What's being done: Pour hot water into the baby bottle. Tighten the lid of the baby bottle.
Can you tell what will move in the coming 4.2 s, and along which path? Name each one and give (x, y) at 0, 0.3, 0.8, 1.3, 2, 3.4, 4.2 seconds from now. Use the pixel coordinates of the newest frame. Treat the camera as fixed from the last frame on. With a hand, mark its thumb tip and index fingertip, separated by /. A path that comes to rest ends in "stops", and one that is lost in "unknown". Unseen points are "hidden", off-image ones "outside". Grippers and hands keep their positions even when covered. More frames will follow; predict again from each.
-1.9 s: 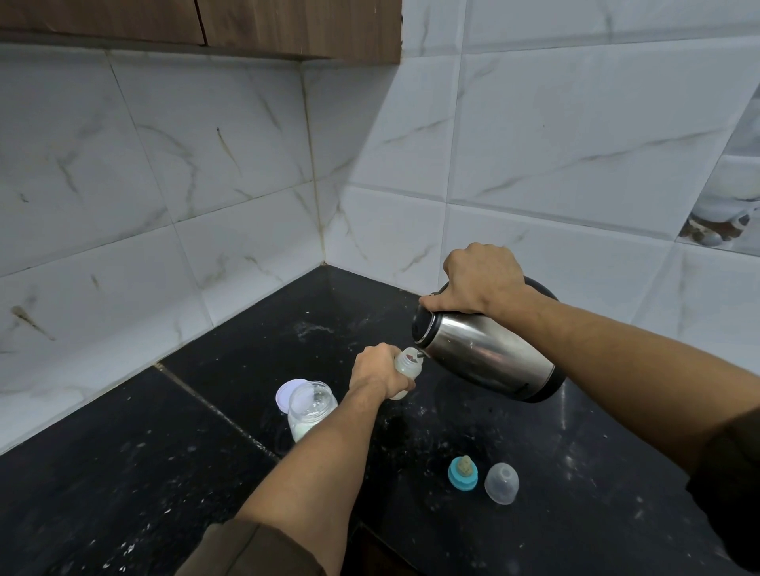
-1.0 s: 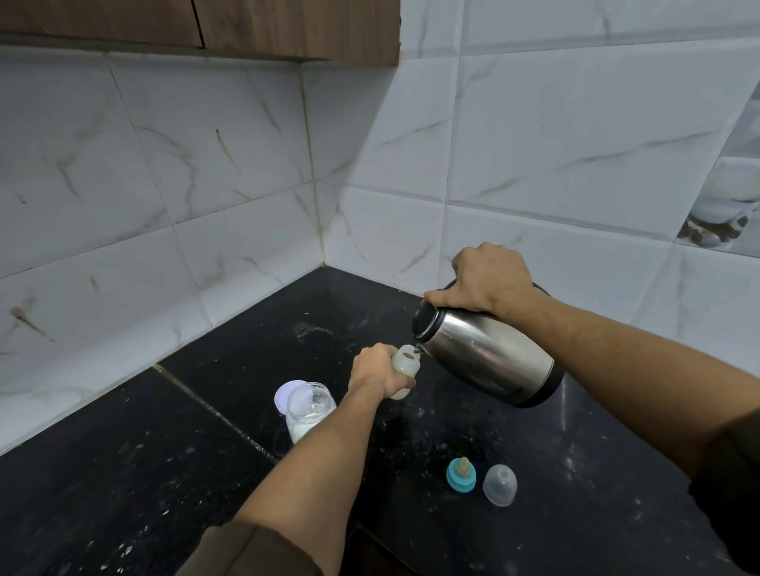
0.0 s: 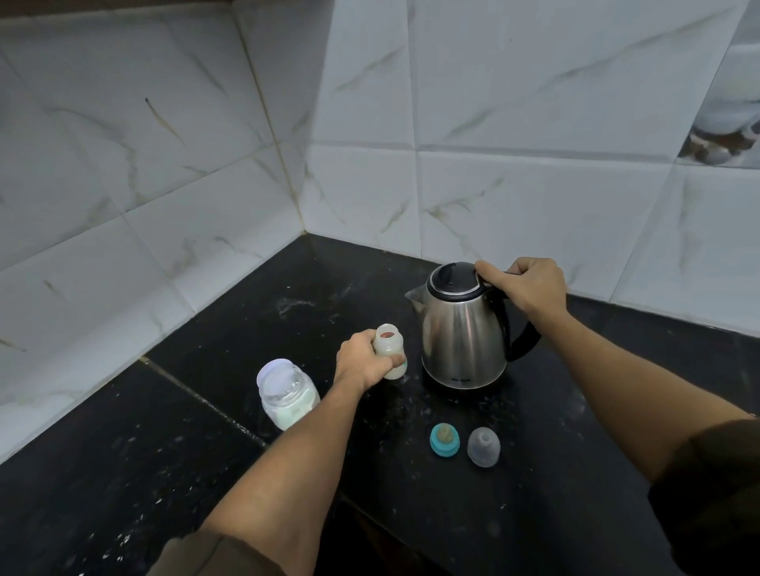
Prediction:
stainless steel electric kettle: (464, 329) (465, 330) (449, 326) stops
translucent baby bottle: (391, 353) (393, 358) (390, 361) (388, 388) (389, 394) stops
teal bottle ring with nipple: (444, 439) (444, 439) (444, 439) (444, 439) (433, 426) (384, 376) (383, 374)
left hand: (404, 360)/(388, 346) (404, 366)/(390, 350) (401, 371)/(386, 352) (401, 397)/(386, 378) (403, 405)/(385, 379) (400, 405)/(386, 379) (399, 405)/(390, 387)
right hand: (479, 265)/(510, 289) (493, 270)/(518, 294) (453, 258)/(460, 248) (436, 418)/(429, 398) (437, 433)/(432, 402) (369, 378)/(399, 368) (364, 382)/(410, 372)

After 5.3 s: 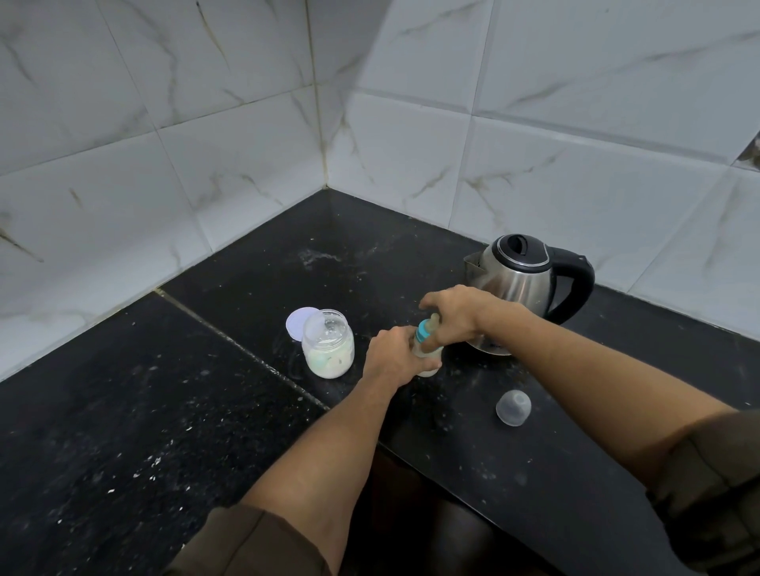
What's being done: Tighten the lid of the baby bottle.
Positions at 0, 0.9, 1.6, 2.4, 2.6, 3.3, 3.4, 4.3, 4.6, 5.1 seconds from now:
clear dome bottle cap: (513, 407) (513, 407) (513, 407) (513, 407) (513, 407) (513, 407) (513, 407) (465, 318) (438, 315) (431, 326)
left hand: (438, 360)/(421, 346) (437, 362)/(424, 343) (437, 362)/(422, 343) (437, 358)/(422, 351) (439, 358)/(421, 347) (437, 363)/(422, 341) (438, 364)/(421, 339) (449, 359)/(425, 324) (447, 355)/(428, 335) (445, 355)/(426, 336)
right hand: (419, 348)/(426, 314) (415, 336)/(438, 320) (425, 345)/(436, 321) (419, 331)/(434, 320) (424, 338)/(428, 319) (460, 359)/(471, 347) (487, 366)/(492, 353) (464, 317)/(466, 308) (431, 324)/(434, 297) (429, 336)/(430, 311)

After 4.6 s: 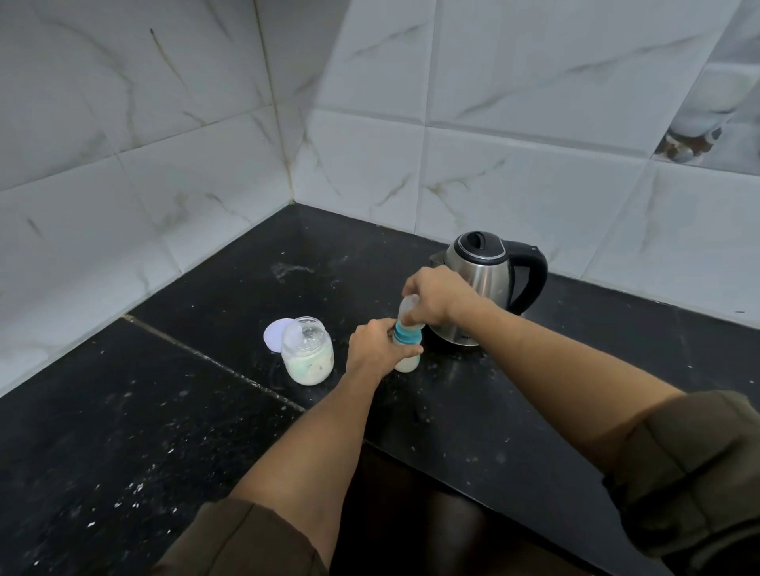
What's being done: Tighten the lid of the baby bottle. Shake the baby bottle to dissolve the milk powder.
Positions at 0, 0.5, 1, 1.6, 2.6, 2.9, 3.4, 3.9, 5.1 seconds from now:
translucent baby bottle: (406, 354) (406, 354) (406, 354) (405, 345) (410, 220) (386, 189) (378, 202) (383, 246) (395, 308)
teal bottle ring with nipple: (407, 333) (406, 335) (407, 334) (405, 322) (424, 184) (417, 151) (392, 153) (388, 203) hidden
clear dome bottle cap: (410, 311) (405, 323) (405, 322) (406, 309) (431, 165) (429, 141) (398, 135) (392, 190) (407, 276)
left hand: (422, 349)/(403, 333) (420, 349)/(401, 334) (420, 348)/(400, 334) (421, 336)/(402, 327) (360, 217)/(370, 231) (337, 237)/(336, 230) (338, 237)/(340, 231) (337, 247)/(337, 235) (321, 289)/(322, 275)
right hand: (404, 321)/(405, 296) (403, 333)/(403, 309) (405, 333)/(405, 313) (421, 350)/(398, 282) (395, 206)/(435, 144) (386, 163)/(407, 139) (377, 164)/(382, 139) (382, 206)/(384, 199) (392, 280)/(388, 290)

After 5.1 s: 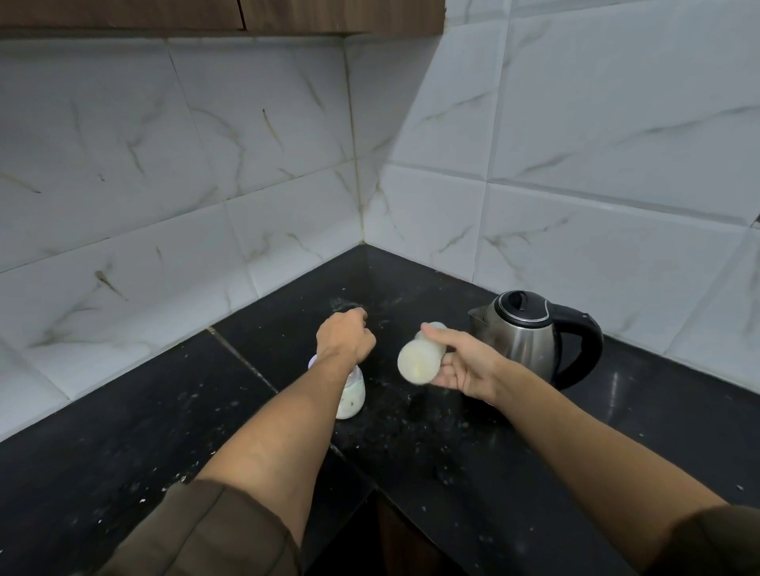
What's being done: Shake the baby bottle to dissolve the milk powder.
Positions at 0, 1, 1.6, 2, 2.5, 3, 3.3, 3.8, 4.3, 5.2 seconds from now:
translucent baby bottle: (422, 359) (421, 360) (411, 379) (409, 382) (422, 352) (415, 368) (415, 364) (414, 366) (418, 360) (421, 359)
teal bottle ring with nipple: hidden (431, 320) (416, 336) (412, 341) (447, 328) (436, 331) (428, 334) (417, 338) hidden hidden
clear dome bottle cap: (436, 329) (434, 304) (418, 320) (414, 325) (452, 319) (415, 340) (419, 335) (425, 329) hidden hidden
right hand: (419, 330)/(419, 339) (418, 335)/(429, 301) (405, 358)/(419, 303) (404, 357)/(416, 309) (422, 329)/(434, 322) (412, 340)/(409, 352) (415, 336)/(412, 349) (412, 332)/(412, 341) (415, 335)/(417, 345) (419, 336)/(422, 348)

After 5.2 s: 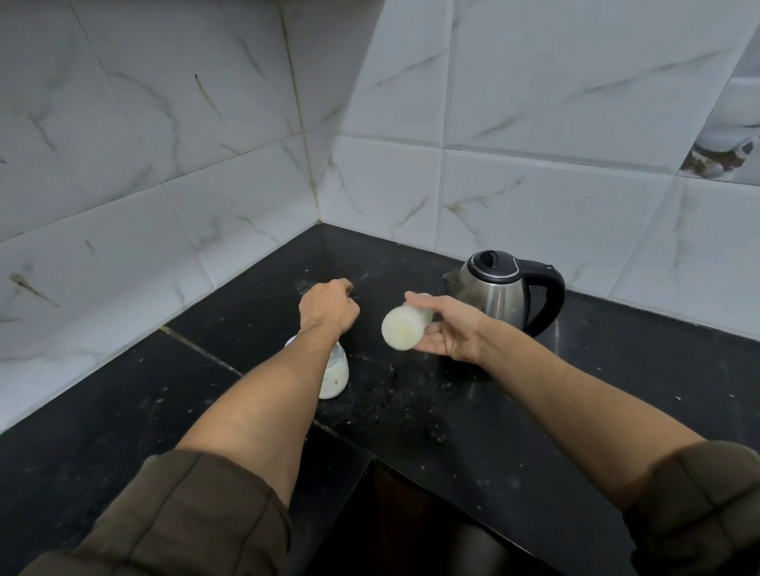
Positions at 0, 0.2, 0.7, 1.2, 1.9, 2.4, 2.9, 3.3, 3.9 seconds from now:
translucent baby bottle: (405, 325) (404, 339) (405, 304) (395, 342) (398, 344) (404, 333) (401, 345) (399, 347) (401, 322)
teal bottle ring with nipple: hidden hidden (427, 268) (399, 298) (397, 309) (395, 309) (394, 310) (395, 306) (417, 288)
clear dome bottle cap: hidden (408, 302) (434, 255) (400, 282) (402, 302) (409, 295) (397, 300) (394, 298) (419, 282)
right hand: (402, 303)/(404, 316) (398, 304)/(399, 310) (405, 287)/(420, 256) (388, 317)/(394, 278) (394, 309)/(390, 321) (399, 299)/(394, 312) (390, 306)/(388, 316) (388, 308)/(387, 314) (399, 293)/(402, 296)

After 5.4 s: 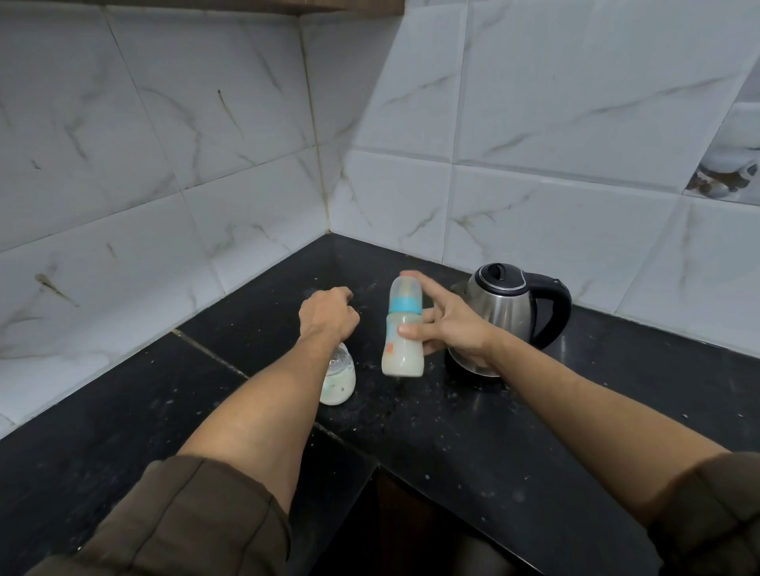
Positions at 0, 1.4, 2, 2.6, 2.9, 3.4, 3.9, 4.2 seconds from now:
translucent baby bottle: (404, 347) (410, 339) (410, 340) (414, 356) (412, 359) (414, 319) (414, 349) (409, 334)
teal bottle ring with nipple: (405, 305) hidden hidden (407, 321) (406, 314) (431, 282) (414, 307) (420, 295)
clear dome bottle cap: (406, 287) hidden hidden (408, 313) (404, 298) (437, 269) (415, 290) (425, 281)
right hand: (398, 322)/(406, 274) (401, 321)/(405, 336) (402, 316)/(408, 332) (400, 319)/(401, 322) (401, 332)/(397, 299) (410, 304)/(421, 272) (404, 325)/(405, 288) (402, 318)/(406, 286)

